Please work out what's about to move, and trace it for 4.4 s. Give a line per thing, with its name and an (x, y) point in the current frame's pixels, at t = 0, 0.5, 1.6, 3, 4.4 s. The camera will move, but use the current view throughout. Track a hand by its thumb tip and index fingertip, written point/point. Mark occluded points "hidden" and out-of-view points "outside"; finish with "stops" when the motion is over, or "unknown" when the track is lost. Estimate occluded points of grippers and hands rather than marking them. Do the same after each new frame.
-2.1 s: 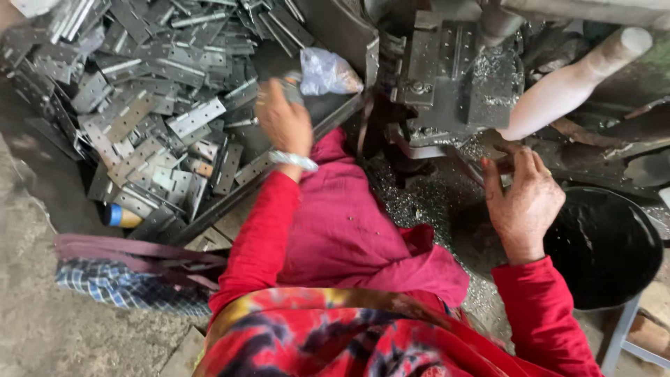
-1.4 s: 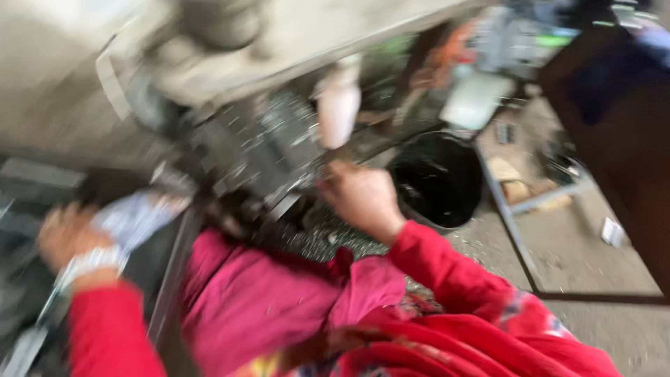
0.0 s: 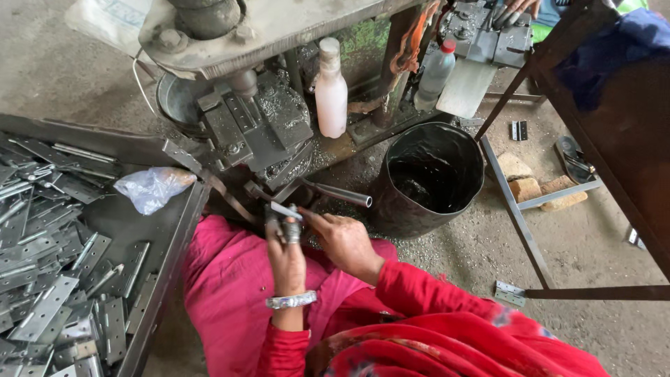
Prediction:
bent metal press lever with tube handle: (327, 191) (327, 191) (327, 191) (327, 191) (303, 165)
steel hinge with holes: (285, 213) (301, 217) (290, 214) (272, 216) (264, 157)
left hand: (290, 220)/(286, 208) (305, 226)/(303, 218) (295, 222)/(287, 208) (279, 216)/(279, 211) (258, 156)/(239, 144)
right hand: (310, 239)/(300, 205) (317, 239)/(309, 205) (303, 230)/(290, 203) (285, 232)/(273, 208) (301, 163)/(287, 143)

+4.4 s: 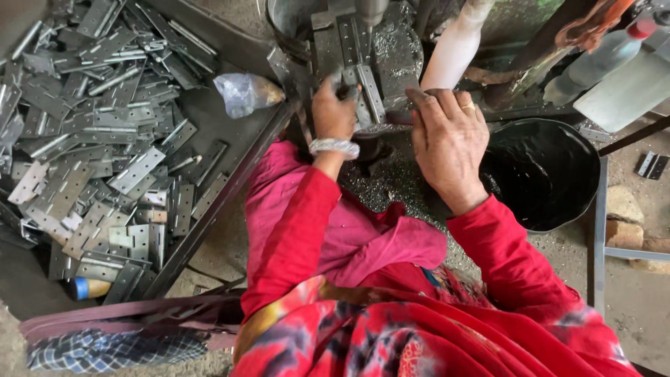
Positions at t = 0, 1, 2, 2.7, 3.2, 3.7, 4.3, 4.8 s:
bent metal press lever with tube handle: (408, 117) (399, 157) (401, 161) (393, 165) (386, 145) (386, 143) (391, 138) (384, 141)
steel hinge with holes: (363, 94) (349, 69) (346, 37) (352, 39) (354, 39) (353, 43) (353, 43) (345, 42)
left hand: (358, 91)/(343, 71) (363, 87)/(355, 76) (356, 76)/(353, 64) (349, 71)/(346, 57) (350, 72)/(346, 58) (349, 76)/(344, 58) (347, 76)/(344, 57) (350, 70)/(349, 55)
right hand: (418, 116)/(415, 88) (401, 172)/(421, 168) (405, 179)/(424, 173) (401, 181)/(419, 179) (393, 155)/(412, 153) (397, 155)/(414, 149) (407, 141)/(424, 119) (397, 154)/(418, 146)

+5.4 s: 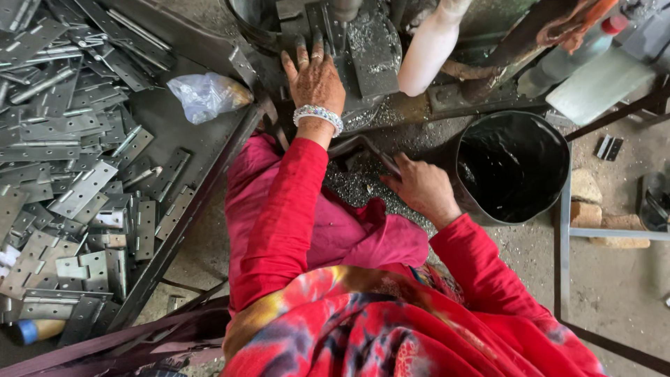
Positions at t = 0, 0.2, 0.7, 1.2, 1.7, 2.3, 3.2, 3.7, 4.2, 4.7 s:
bent metal press lever with tube handle: (383, 158) (383, 169) (379, 149) (408, 133) (396, 146) (395, 146) (389, 148) (370, 160) (385, 166) (424, 129)
steel hinge with holes: (323, 29) (323, 28) (339, 99) (371, 74) (336, 82) (334, 87) (333, 81) (320, 74) (328, 65) (352, 51)
left hand: (328, 69)/(323, 53) (328, 65)/(324, 52) (330, 120)/(332, 107) (373, 98)/(374, 74) (332, 112)/(345, 82) (350, 114)/(330, 81) (351, 104)/(327, 75) (332, 101)/(317, 83) (340, 90)/(324, 73) (360, 91)/(338, 65)
right hand: (385, 182)/(403, 169) (385, 190)/(402, 181) (381, 148)/(401, 126) (393, 148)/(411, 140) (383, 155)/(399, 143) (382, 161)/(397, 151) (377, 169)/(395, 157) (374, 177)/(392, 163) (386, 187)/(400, 170) (396, 143)/(415, 130)

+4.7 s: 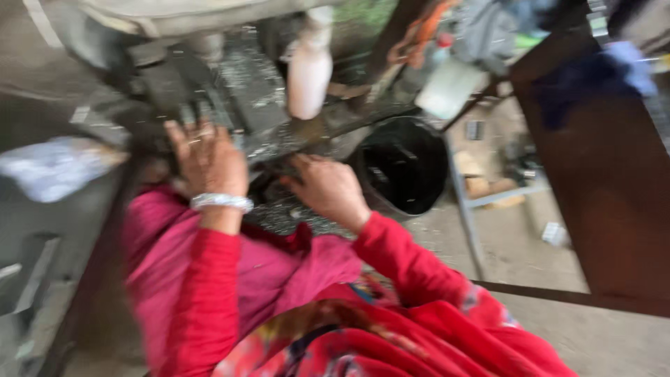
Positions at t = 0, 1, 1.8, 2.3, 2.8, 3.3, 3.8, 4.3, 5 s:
bent metal press lever with tube handle: (288, 168) (268, 204) (270, 211) (277, 203) (309, 189) (285, 181) stops
steel hinge with holes: (213, 107) (191, 125) (176, 108) (160, 93) hidden hidden hidden hidden hidden
left hand: (235, 141)/(204, 123) (204, 150)/(190, 129) (195, 142)/(186, 129) (188, 125)/(182, 111) (116, 249)/(111, 258) (85, 272)/(55, 289) (82, 276)/(50, 289) (82, 285)/(52, 292) (81, 287)/(48, 289)
right hand: (282, 180)/(297, 162) (286, 216)/(298, 192) (286, 225)/(301, 210) (294, 217)/(307, 204) (315, 200)/(324, 193) (551, 133)/(625, 13) (590, 172)/(610, 179) (520, 168)/(542, 175) (655, 221)/outside

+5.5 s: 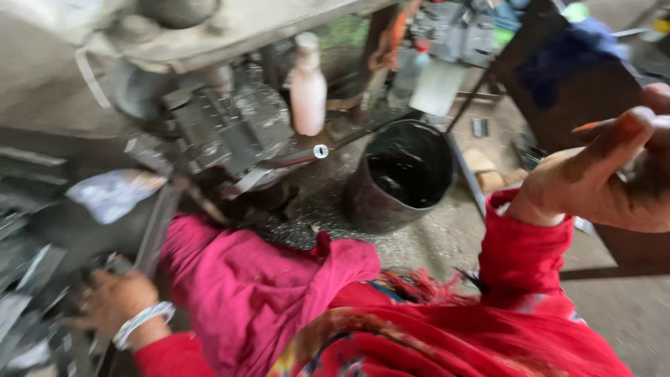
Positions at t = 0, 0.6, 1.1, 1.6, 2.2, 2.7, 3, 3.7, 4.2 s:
bent metal press lever with tube handle: (293, 160) (266, 167) (279, 162) (276, 171) (269, 187) (268, 190) (270, 192) (277, 187) (274, 187)
steel hinge with holes: hidden (106, 267) (116, 266) (102, 265) (57, 233) (56, 240) (88, 242) (148, 211) (231, 156)
left hand: (120, 264)/(101, 274) (126, 274)/(91, 269) (119, 291)/(93, 271) (95, 284)/(77, 274) (97, 256)/(83, 230) (87, 242)/(88, 244) (82, 256)/(85, 258) (142, 226)/(135, 222) (256, 170)/(230, 158)
right hand: (651, 108)/(626, 101) (277, 160)/(287, 154) (285, 155)/(294, 151) (291, 178)/(300, 171) (284, 187)/(296, 187) (288, 190)/(296, 189) (286, 203)/(289, 185) (285, 200)/(289, 177) (285, 209)/(292, 180)

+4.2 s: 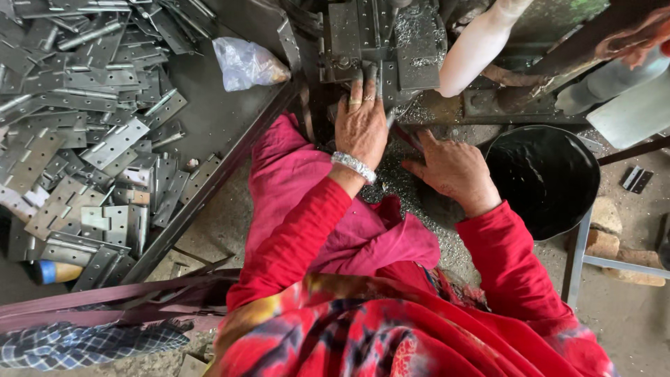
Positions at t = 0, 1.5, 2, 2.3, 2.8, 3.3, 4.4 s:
bent metal press lever with tube handle: (406, 137) (423, 140) (427, 156) (419, 148) (421, 159) (413, 153) (413, 152)
steel hinge with holes: (379, 82) (389, 64) (395, 47) (395, 58) (390, 55) (377, 50) (372, 25)
left hand: (392, 108)/(372, 82) (396, 92)/(391, 74) (396, 76)/(381, 61) (391, 82)/(381, 62) (387, 72)/(380, 63) (382, 81)/(369, 62) (375, 57)/(370, 49)
right hand: (404, 165)/(426, 137) (419, 164)/(445, 151) (424, 176)/(440, 172) (413, 168)/(434, 166) (414, 172)/(432, 168) stops

